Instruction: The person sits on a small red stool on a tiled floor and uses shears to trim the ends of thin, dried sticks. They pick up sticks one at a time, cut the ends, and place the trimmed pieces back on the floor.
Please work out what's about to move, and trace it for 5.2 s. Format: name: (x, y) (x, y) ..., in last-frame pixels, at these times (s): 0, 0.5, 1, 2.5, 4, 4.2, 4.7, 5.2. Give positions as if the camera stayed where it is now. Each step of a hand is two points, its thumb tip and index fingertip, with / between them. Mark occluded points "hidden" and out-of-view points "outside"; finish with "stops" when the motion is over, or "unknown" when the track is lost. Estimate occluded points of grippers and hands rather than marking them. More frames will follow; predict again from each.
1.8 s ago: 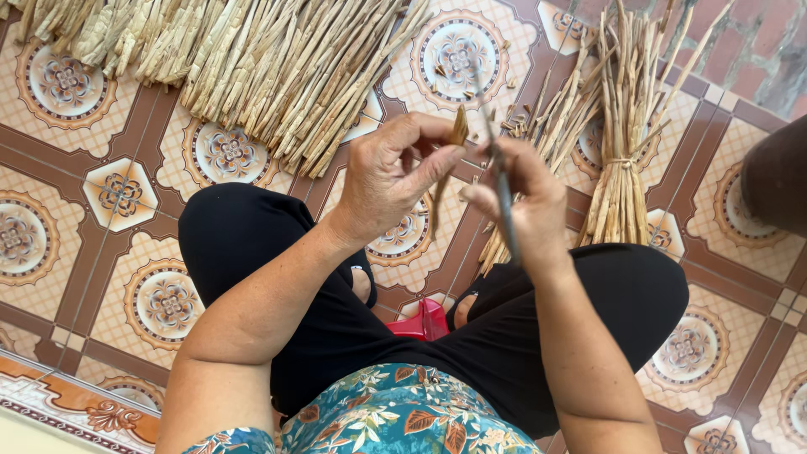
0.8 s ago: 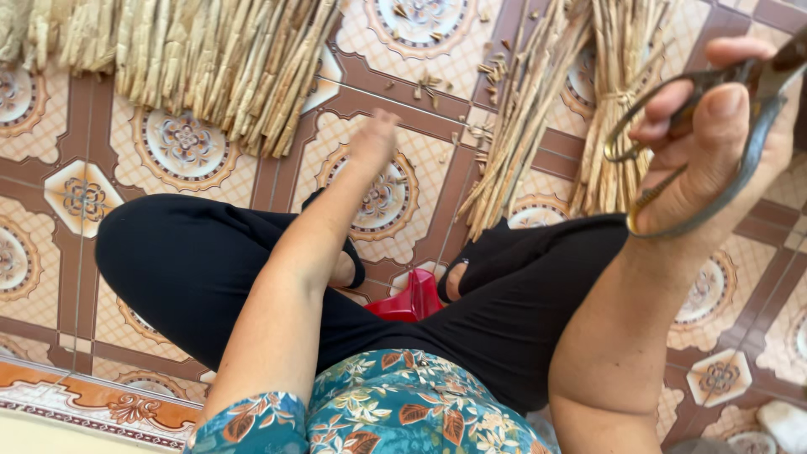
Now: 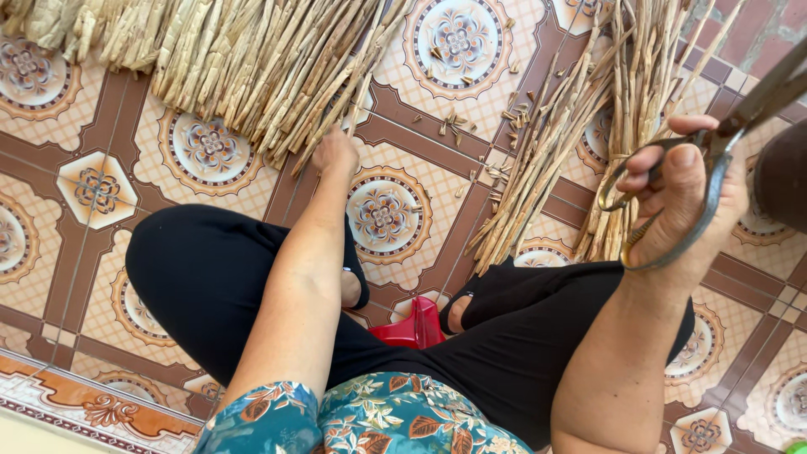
large metal shears: (712, 149) (661, 168) (474, 222) (457, 224) (766, 189) outside (763, 167) (728, 141)
thin dried stick: (363, 86) (406, 111) (407, 182) (432, 240) (512, 153) (539, 168) hidden hidden
left hand: (345, 139)/(338, 135) (376, 130)/(408, 97) (403, 189)/(419, 166) (430, 215)/(426, 201) (506, 246)/(520, 243) (514, 263)/(526, 259) (362, 145)/(353, 131) (350, 158)/(335, 158)
right hand: (679, 153)/(676, 144) (621, 170)/(624, 148) (429, 253)/(467, 196) (410, 259)/(462, 200) (756, 189)/(730, 158) outside/(795, 168) (762, 182)/(733, 158) (717, 144)/(694, 135)

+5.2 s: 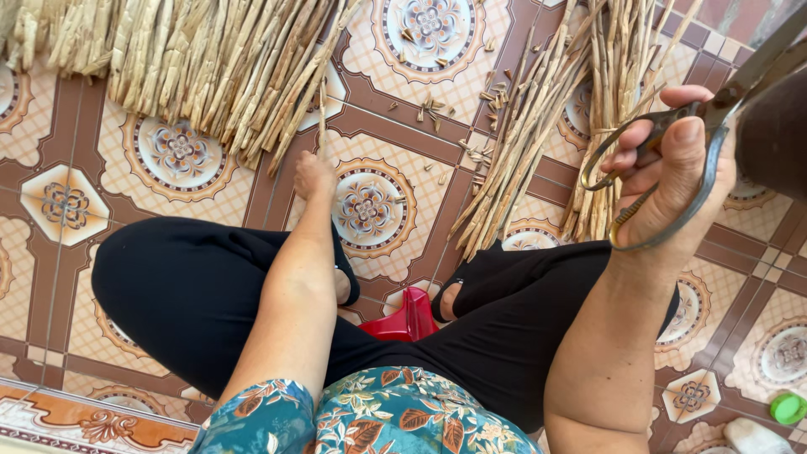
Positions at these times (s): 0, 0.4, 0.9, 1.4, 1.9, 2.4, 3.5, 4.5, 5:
large metal shears: (700, 124) (688, 115) (633, 158) (473, 241) (440, 229) (429, 238) (573, 171) (744, 143) (736, 115)
thin dried stick: (323, 107) (368, 67) (273, 77) (376, 269) (383, 253) (397, 260) (397, 236) hidden hidden
left hand: (326, 156)/(311, 157) (377, 115)/(367, 111) (202, 100)/(184, 68) (360, 259)/(349, 227) (388, 233)/(386, 198) (393, 245)/(390, 221) (399, 233)/(392, 228) (349, 128)/(351, 112) (314, 123)/(307, 114)
right hand: (687, 129)/(665, 118) (670, 110)/(652, 97) (598, 163)/(595, 133) (420, 271)/(459, 203) (396, 262)/(436, 204) (382, 283)/(426, 214) (517, 187)/(533, 152) (770, 152)/(739, 128) (712, 122)/(698, 111)

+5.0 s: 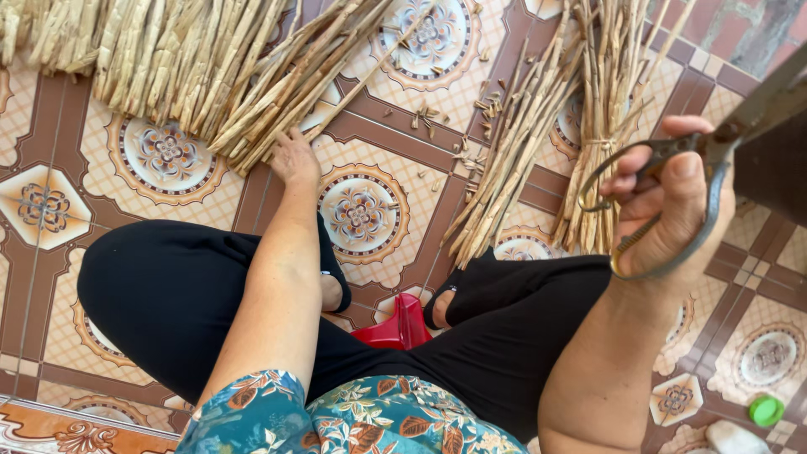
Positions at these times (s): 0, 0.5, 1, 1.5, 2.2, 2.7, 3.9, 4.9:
large metal shears: (706, 154) (694, 142) (570, 230) (480, 275) (465, 269) (459, 257) (727, 184) (700, 141)
thin dried stick: (359, 86) (415, 66) (456, 240) (438, 301) (421, 336) (412, 332) hidden hidden
left hand: (302, 140)/(294, 130) (408, 116)/(409, 97) (447, 235)/(451, 211) (432, 282)/(428, 248) (429, 279)/(427, 260) (422, 265)/(419, 250) (395, 166)/(400, 159) (353, 123)/(334, 99)
right hand: (684, 161)/(672, 146) (667, 140)/(656, 114) (502, 254)/(528, 206) (425, 313)/(473, 240) (412, 307)/(455, 241) (417, 306)/(448, 235) (736, 186)/(715, 154) (669, 149)/(660, 125)

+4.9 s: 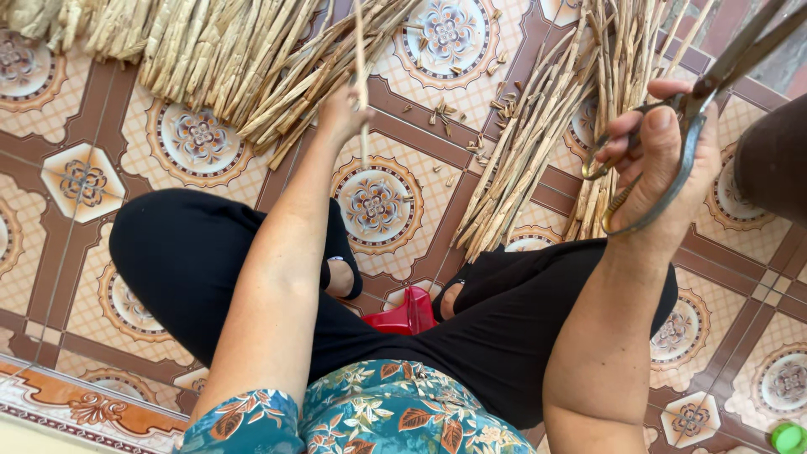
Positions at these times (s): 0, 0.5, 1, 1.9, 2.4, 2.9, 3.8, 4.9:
large metal shears: (687, 107) (564, 161) (550, 175) (476, 187) (461, 192) (460, 192) (458, 193) (745, 152)
thin dried stick: (362, 76) (416, 136) (468, 196) (438, 234) (441, 241) (435, 248) (438, 247) hidden
left hand: (376, 111)/(360, 88) (415, 130)/(442, 94) (466, 207)/(477, 194) (441, 191)/(428, 182) (437, 193)/(425, 190) (435, 195)/(427, 191) (436, 196)/(424, 190) (469, 190)/(467, 183)
right hand: (659, 112)/(654, 97) (493, 192)/(531, 138) (479, 195)/(514, 153) (428, 223)/(473, 165) (419, 234)/(464, 177) (415, 236)/(459, 180) (419, 240)/(451, 183) (776, 161)/(718, 134)

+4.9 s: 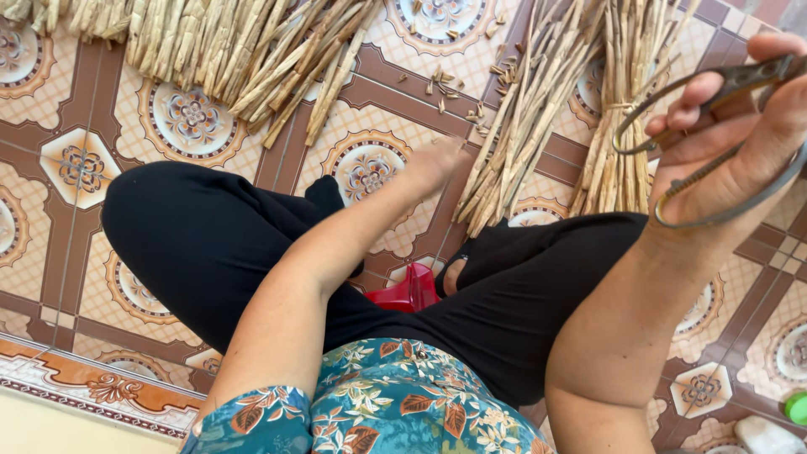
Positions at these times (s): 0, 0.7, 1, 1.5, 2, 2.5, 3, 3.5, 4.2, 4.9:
large metal shears: (750, 101) (707, 44) (717, 32) (733, 49) (480, 156) (439, 165) (433, 170) (434, 166) (457, 161) (440, 176)
thin dried stick: (338, 78) (347, 58) (355, 65) (340, 131) (392, 171) (375, 200) (379, 179) (389, 200) (390, 177) (407, 212)
left hand: (460, 158)/(459, 151) (324, 128)/(309, 120) (340, 130)/(323, 118) (319, 179)/(336, 116) (372, 169)/(379, 113) (369, 157)/(364, 117) (365, 164)/(368, 111) (381, 171)/(378, 120) (376, 183)/(385, 134) (385, 172)/(382, 155)
right hand: (785, 109)/(721, 81) (702, 62)/(658, 50) (717, 41)/(664, 31) (717, 60)/(679, 37) (429, 195)/(461, 125) (397, 211)/(441, 137) (387, 214)/(437, 141) (389, 215)/(440, 139) (412, 200)/(427, 133) (397, 239)/(435, 143)

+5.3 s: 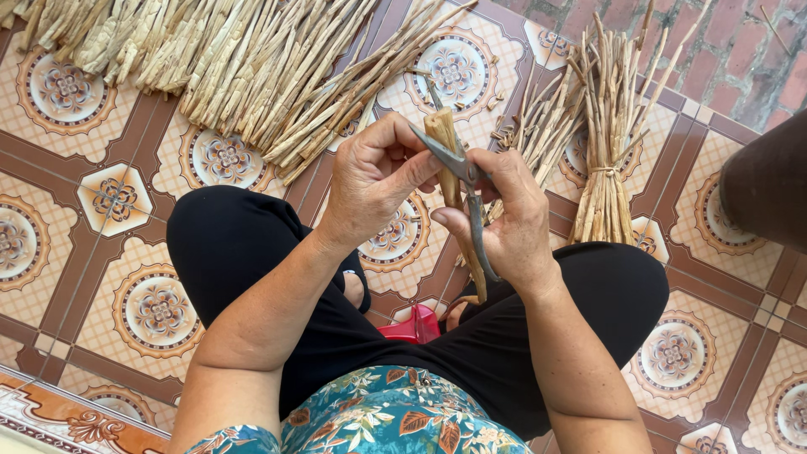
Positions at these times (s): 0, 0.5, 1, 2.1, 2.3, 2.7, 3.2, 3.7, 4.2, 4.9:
large metal shears: (469, 174) (463, 173) (466, 165) (713, 135) (701, 121) (685, 112) (679, 84) (650, 95) (495, 147) (473, 138)
thin dried stick: (454, 202) (451, 203) (434, 204) hidden hidden hidden hidden hidden hidden hidden
thin dried stick: hidden hidden hidden (367, 113) (367, 113) (370, 119) (399, 66) (385, 48) (447, 122) (453, 154)
left hand: (436, 159)/(429, 158) (433, 152)/(425, 153) (424, 136)/(415, 139) (447, 206)/(461, 202) (369, 159)/(365, 147) (357, 169)/(346, 162) (420, 117)/(425, 113) outside/(350, 0) (429, 104)/(437, 80) (437, 117)/(439, 103)
right hand: (429, 216)/(466, 156) (429, 218)/(460, 163) (436, 194)/(453, 164) (734, 136)/(703, 121) (707, 133)/(681, 122) (674, 114)/(656, 118) (666, 80)/(645, 82) (635, 95)/(625, 89) (454, 177)/(488, 126) (434, 179)/(476, 119)

